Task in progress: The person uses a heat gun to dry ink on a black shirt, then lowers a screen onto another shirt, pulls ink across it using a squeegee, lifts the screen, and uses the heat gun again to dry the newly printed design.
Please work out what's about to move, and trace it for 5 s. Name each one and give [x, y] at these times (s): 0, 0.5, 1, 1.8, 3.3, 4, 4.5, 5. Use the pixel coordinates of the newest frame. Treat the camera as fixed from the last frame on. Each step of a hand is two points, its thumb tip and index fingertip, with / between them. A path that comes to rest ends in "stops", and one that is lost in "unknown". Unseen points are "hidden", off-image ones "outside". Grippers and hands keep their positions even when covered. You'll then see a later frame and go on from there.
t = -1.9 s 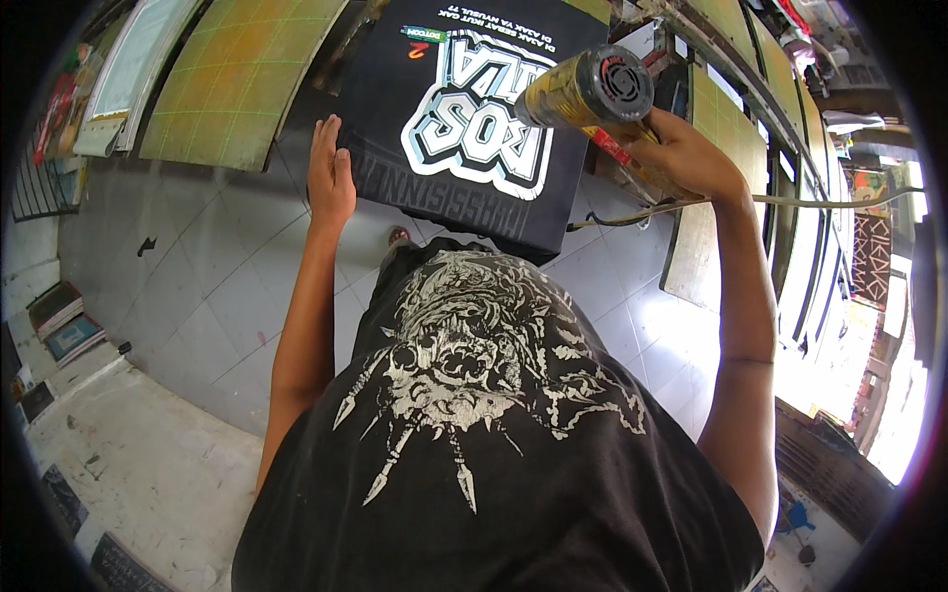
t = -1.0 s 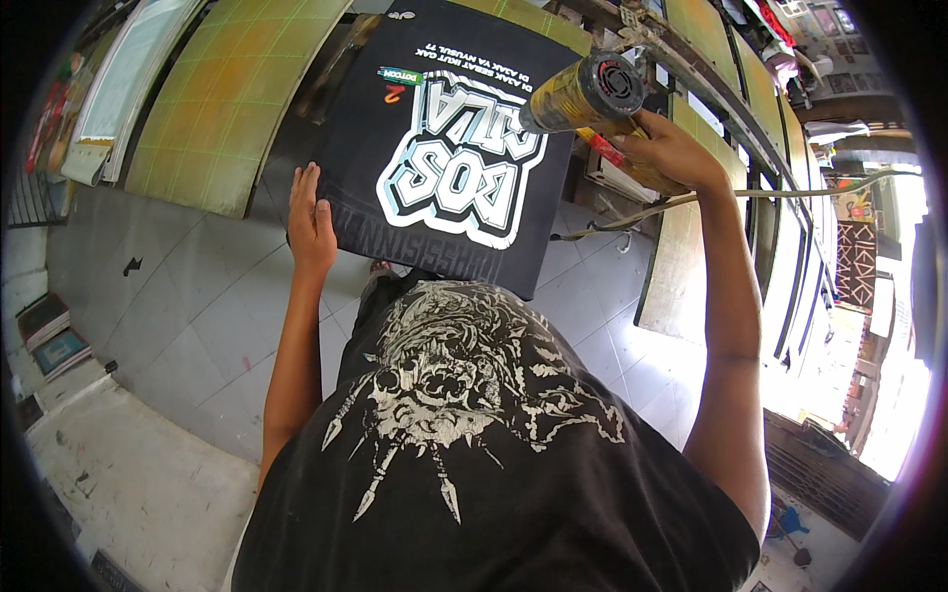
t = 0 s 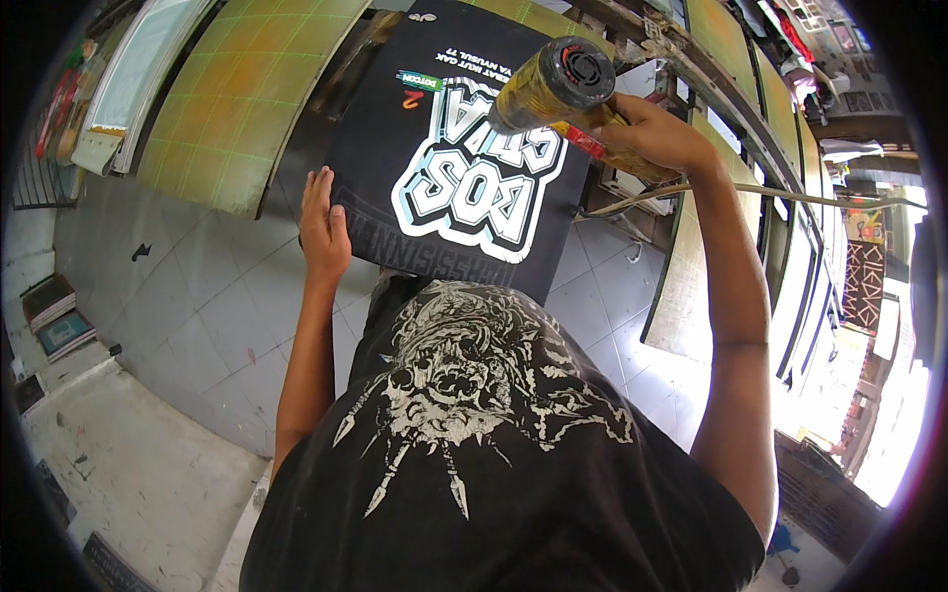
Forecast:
yellow and black heat gun: [554, 87] [549, 95] [541, 100] [561, 90] [573, 60] [561, 55] [604, 84] [620, 110]
right hand: [596, 133]/[587, 112] [592, 147]/[581, 121] [589, 150]/[576, 124] [601, 142]/[593, 115] [607, 102]/[601, 80] [595, 96]/[592, 74] [632, 126]/[632, 103] [653, 155]/[651, 133]

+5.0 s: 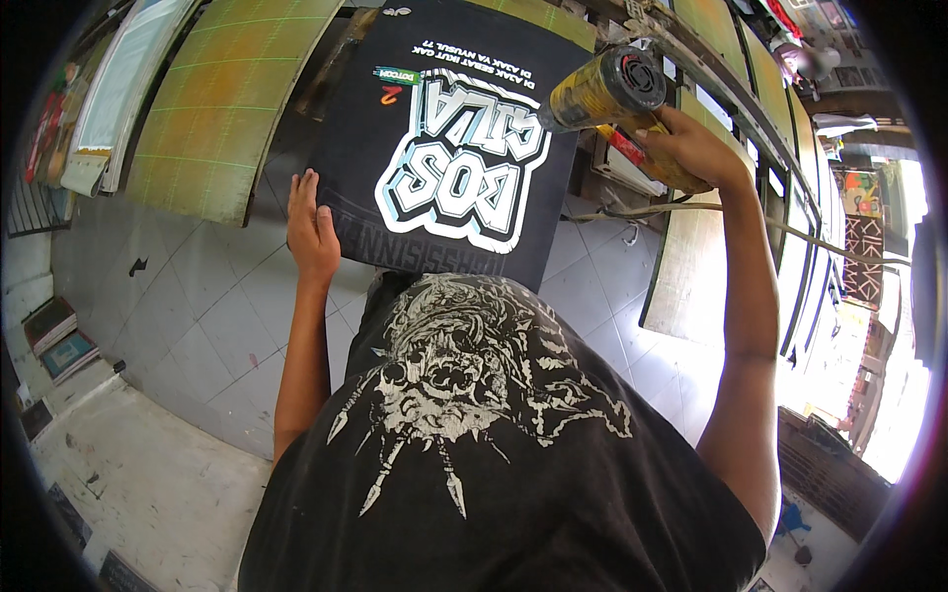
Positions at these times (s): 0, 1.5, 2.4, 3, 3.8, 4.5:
yellow and black heat gun: [604, 92] [576, 86] [549, 81] [584, 168] [585, 147] [546, 293]
left hand: [321, 204]/[316, 174] [321, 204]/[314, 173] [325, 204]/[315, 174] [340, 203]/[324, 174] [362, 211]/[335, 173] [492, 289]/[513, 299]
right hand: [640, 135]/[638, 113] [614, 134]/[603, 110] [593, 125]/[579, 101] [631, 217]/[613, 187] [616, 208]/[607, 178] [560, 358]/[579, 311]

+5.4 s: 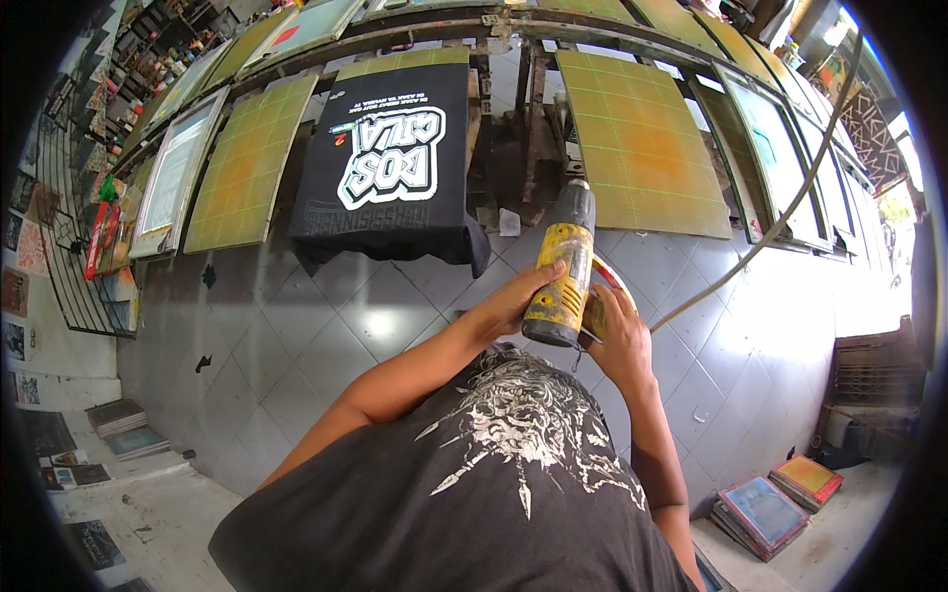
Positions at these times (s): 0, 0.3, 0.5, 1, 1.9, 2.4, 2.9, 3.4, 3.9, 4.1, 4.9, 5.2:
yellow and black heat gun: [563, 269] [591, 237] [603, 202] [638, 158] [679, 127] [679, 136] [681, 144] [681, 144] [681, 144] [681, 144] [681, 144] hidden
left hand: [560, 261]/[579, 267] [586, 234]/[600, 241] [592, 208]/[601, 211] [610, 145]/[622, 168] [668, 240]/[653, 224] [559, 330]/[552, 332] [477, 433]/[467, 441] [545, 374]/[530, 373] [685, 378]/[673, 379] [718, 360]/[705, 356] [796, 340]/[788, 336] [799, 330]/[790, 328]
right hand: [583, 330]/[601, 289] [616, 306]/[634, 265] [680, 280]/[704, 253] [669, 191]/[653, 199] [670, 148]/[669, 162] [684, 155]/[676, 153] [709, 202]/[704, 199] [720, 377]/[717, 372] [752, 429]/[746, 429] [780, 418]/[775, 417] [804, 443]/[800, 449] [856, 396]/[855, 396]

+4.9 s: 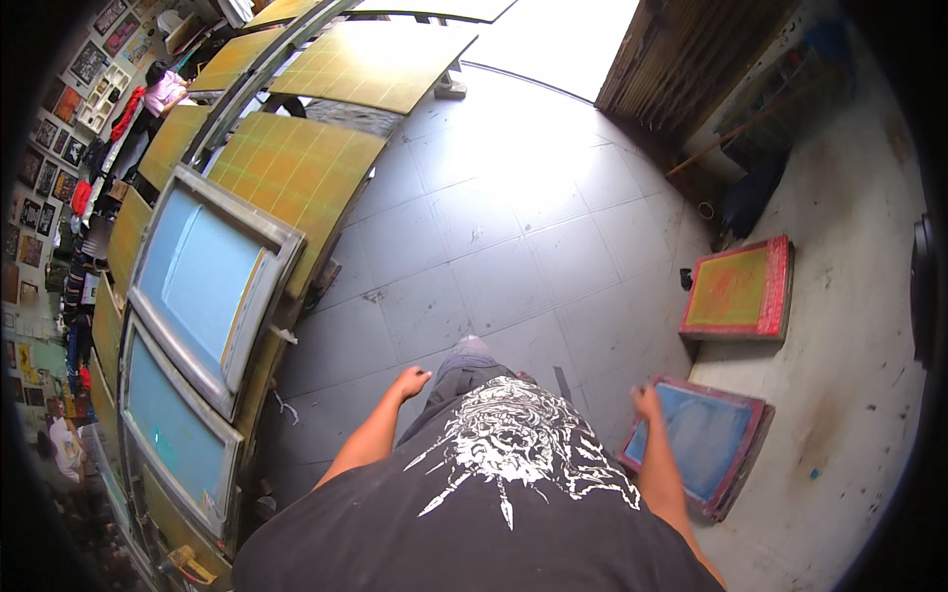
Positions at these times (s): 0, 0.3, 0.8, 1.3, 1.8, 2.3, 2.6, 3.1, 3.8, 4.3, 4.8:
metal-framed blue printing screen with white ink and orange tape: hidden hidden hidden hidden outside [424, 19] [422, 27] outside outside stops
left hand: [431, 373]/[424, 374] [445, 319]/[438, 325] [548, 69]/[548, 76] outside outside [426, 23]/[415, 34] [427, 30]/[417, 38] outside outside outside outside
right hand: [631, 388]/[639, 388] [665, 200]/[664, 198] [651, 265]/[660, 274] [604, 22]/[605, 22] [603, 46]/[607, 50] outside outside/[566, 1] outside outside outside outside

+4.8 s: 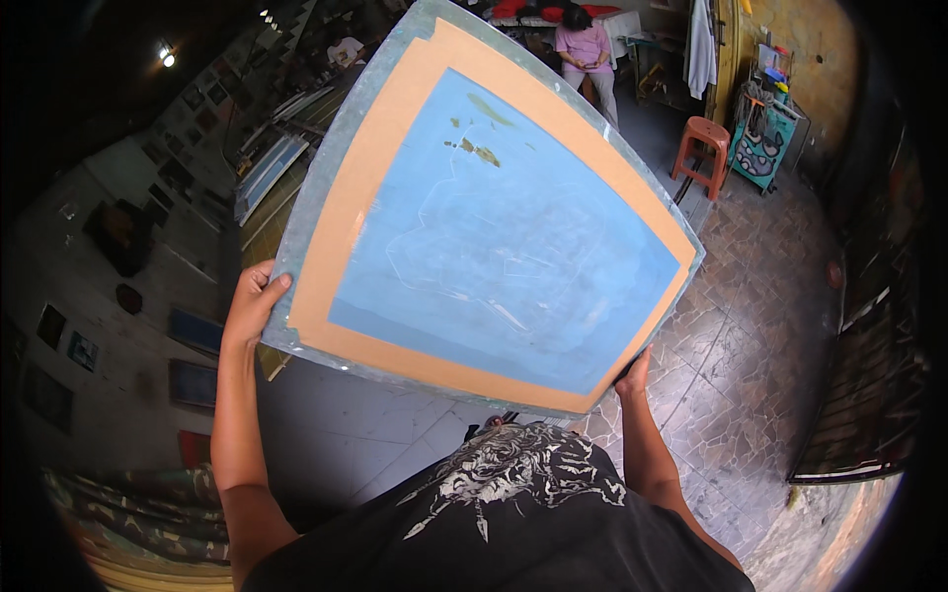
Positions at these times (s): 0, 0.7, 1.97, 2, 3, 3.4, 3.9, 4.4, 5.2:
metal-framed blue printing screen with white ink and orange tape: [492, 234] [461, 194] [195, 224] [194, 227] [120, 352] [145, 332] [175, 291] [185, 263] [194, 225]
left hand: [292, 276]/[301, 272] [274, 285]/[282, 280] [186, 373]/[199, 366] [185, 375]/[198, 369] [180, 372]/[193, 363] [172, 376]/[182, 367] [169, 350]/[177, 347] [173, 315]/[178, 317] [177, 266]/[183, 267]
right hand: [650, 343]/[629, 333] [658, 249]/[634, 248] [257, 65]/[267, 66] [239, 73]/[248, 73] [137, 252]/[144, 243] [181, 272]/[185, 276] [207, 271]/[212, 276] [211, 254]/[216, 258] [212, 224]/[215, 228]

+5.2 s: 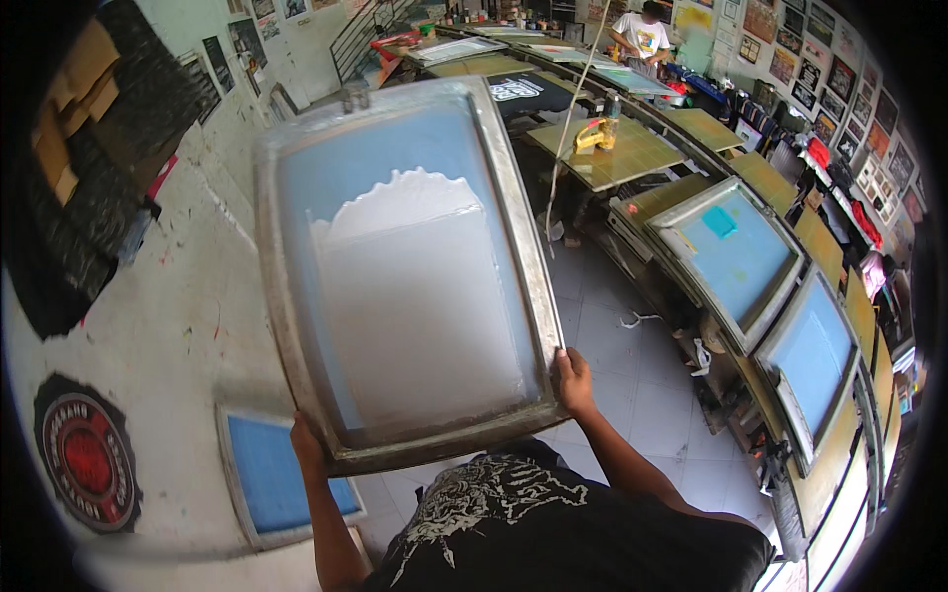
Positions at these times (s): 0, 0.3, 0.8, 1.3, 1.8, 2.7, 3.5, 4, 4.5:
metal-framed blue printing screen with white ink and orange tape: [412, 274] [428, 199] [431, 136] [468, 102] [494, 91] [501, 94] stops
left hand: [295, 412]/[316, 411] [311, 294]/[326, 292] [347, 170]/[347, 179] [407, 102]/[401, 113] [446, 86]/[444, 95] [448, 89]/[448, 97] stops
right hand: [560, 351]/[556, 363] [538, 270]/[534, 283] [507, 184]/[499, 195] [503, 146]/[496, 154] [510, 125]/[505, 135] [506, 125]/[504, 136] [514, 122]/[510, 132] [514, 125]/[510, 134] [513, 140]/[510, 151]

